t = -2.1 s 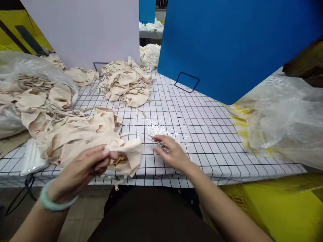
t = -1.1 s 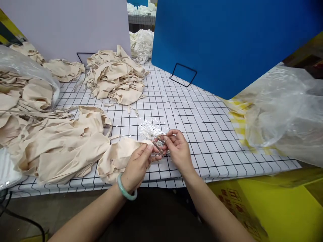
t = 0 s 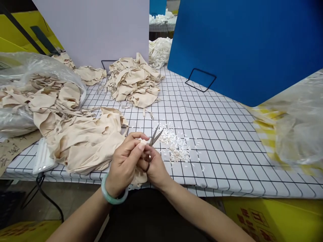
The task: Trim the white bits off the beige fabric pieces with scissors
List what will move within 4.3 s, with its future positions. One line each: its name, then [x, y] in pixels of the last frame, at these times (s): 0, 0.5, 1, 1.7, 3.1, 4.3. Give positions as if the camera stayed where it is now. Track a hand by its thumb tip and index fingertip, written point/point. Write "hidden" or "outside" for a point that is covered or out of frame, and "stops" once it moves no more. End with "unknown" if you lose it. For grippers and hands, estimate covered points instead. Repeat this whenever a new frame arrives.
metal scissors: [151, 144] [170, 161] [169, 163] [168, 164] [173, 159] [139, 140]
beige fabric piece: [140, 171] [129, 156] [132, 156] [132, 156] [141, 163] [123, 151]
left hand: [142, 142]/[150, 149] [156, 149]/[159, 162] [156, 154]/[161, 162] [158, 157]/[163, 165] [124, 153]/[124, 152] [122, 176]/[123, 181]
right hand: [134, 159]/[141, 148] [162, 171]/[175, 169] [161, 173]/[176, 173] [160, 173]/[178, 177] [160, 163]/[166, 158] [125, 157]/[132, 149]

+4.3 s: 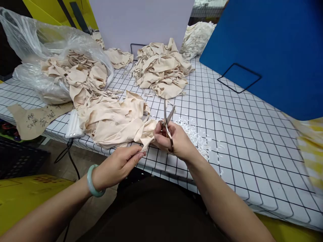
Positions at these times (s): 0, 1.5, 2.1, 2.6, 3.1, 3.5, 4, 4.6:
metal scissors: [167, 125] [186, 154] [184, 155] [190, 159] [219, 159] [164, 153] [175, 32] [150, 105]
beige fabric piece: [147, 133] [163, 139] [162, 135] [166, 135] [172, 151] [158, 150] [152, 53] hidden
left hand: [144, 155]/[143, 161] [177, 139]/[181, 151] [178, 142]/[181, 155] [188, 147]/[190, 158] [170, 139]/[170, 147] [153, 156]/[161, 155] [150, 56]/[154, 48] [145, 130]/[146, 132]
right hand: [151, 139]/[157, 133] [173, 160]/[190, 164] [172, 159]/[188, 166] [179, 159]/[195, 172] [196, 158]/[206, 148] [161, 160]/[163, 157] [160, 45]/[164, 44] [147, 111]/[151, 108]

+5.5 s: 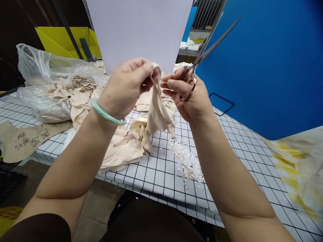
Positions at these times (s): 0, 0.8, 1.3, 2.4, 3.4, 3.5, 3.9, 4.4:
metal scissors: [196, 65] [174, 121] [164, 116] [180, 173] [181, 176] [181, 176] [190, 183] [212, 184]
beige fabric piece: [157, 111] [160, 142] hidden [151, 145] [155, 146] [155, 146] [162, 149] [161, 153]
left hand: [151, 68]/[159, 81] [149, 151]/[151, 155] unknown
right hand: [163, 80]/[168, 83] [164, 131]/[165, 125] [147, 128]/[147, 123] [169, 183]/[182, 185] [170, 182]/[188, 189] [171, 181]/[189, 190] [180, 183]/[197, 197] [194, 182]/[202, 180]

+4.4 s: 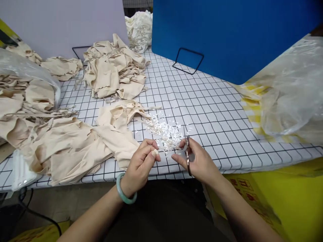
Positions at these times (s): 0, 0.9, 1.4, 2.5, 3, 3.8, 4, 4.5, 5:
metal scissors: [187, 151] [165, 161] [166, 162] [167, 163] [168, 163] [183, 145] [189, 139] [139, 125] [101, 127]
beige fabric piece: [121, 145] [122, 144] [124, 143] [125, 145] [124, 144] [120, 145] [121, 149] [95, 154] [62, 171]
left hand: [155, 149]/[160, 162] [156, 156]/[161, 167] [158, 157]/[163, 168] [160, 159]/[164, 169] [160, 159]/[165, 170] [155, 153]/[158, 165] [152, 171]/[153, 183] [68, 204]/[77, 222] [65, 229]/outside
right hand: [170, 156]/[178, 150] [153, 172]/[172, 172] [154, 169]/[173, 173] [156, 173]/[175, 174] [156, 171]/[176, 174] [180, 150]/[190, 148] [176, 146]/[188, 146] [133, 134]/[138, 131] [102, 137]/[107, 133]

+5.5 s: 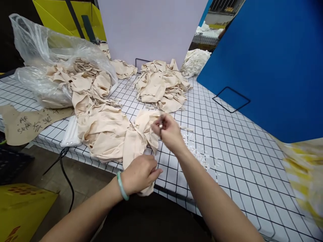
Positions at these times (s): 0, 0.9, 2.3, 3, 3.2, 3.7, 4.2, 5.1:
metal scissors: [161, 125] [177, 125] [179, 163] [171, 175] [179, 176] [182, 179] [183, 179] [199, 184]
beige fabric piece: [135, 149] [136, 162] [159, 175] [154, 181] [158, 186] [154, 174] [154, 170] [158, 170]
left hand: [161, 170]/[152, 176] [144, 145]/[153, 156] [156, 160]/[154, 163] [160, 157]/[165, 168] [165, 156]/[169, 166] [173, 166]/[174, 180] [175, 169]/[178, 180] [191, 172]/[193, 183]
right hand: [148, 127]/[156, 124] [154, 136]/[164, 134] [176, 162]/[175, 159] [159, 173]/[161, 172] [164, 178]/[168, 178] [168, 186]/[184, 190] [169, 187]/[187, 193] [188, 186]/[201, 200]

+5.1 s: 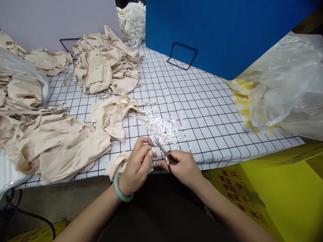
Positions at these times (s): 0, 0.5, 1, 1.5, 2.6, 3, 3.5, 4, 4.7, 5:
metal scissors: [166, 154] [130, 163] [115, 48] [141, 92] [100, 92] [87, 73] [94, 80] [87, 114] [106, 120] [140, 146]
beige fabric piece: [119, 165] [126, 171] [95, 58] hidden hidden hidden hidden hidden hidden hidden
beige fabric piece: [110, 116] [110, 116] [110, 116] [109, 118] [91, 124] [92, 120] [103, 123] [102, 132] [91, 150] [90, 148]
left hand: [151, 150]/[156, 158] [118, 175]/[125, 158] [102, 79]/[100, 71] [110, 119]/[113, 120] unknown
right hand: [156, 162]/[172, 166] [127, 172]/[127, 167] [106, 56]/[117, 62] [138, 101]/[142, 98] [94, 109]/[100, 97] [80, 106]/[91, 93] [93, 109]/[97, 97] [93, 129]/[95, 120] [92, 136]/[108, 132] [131, 160]/[147, 154]

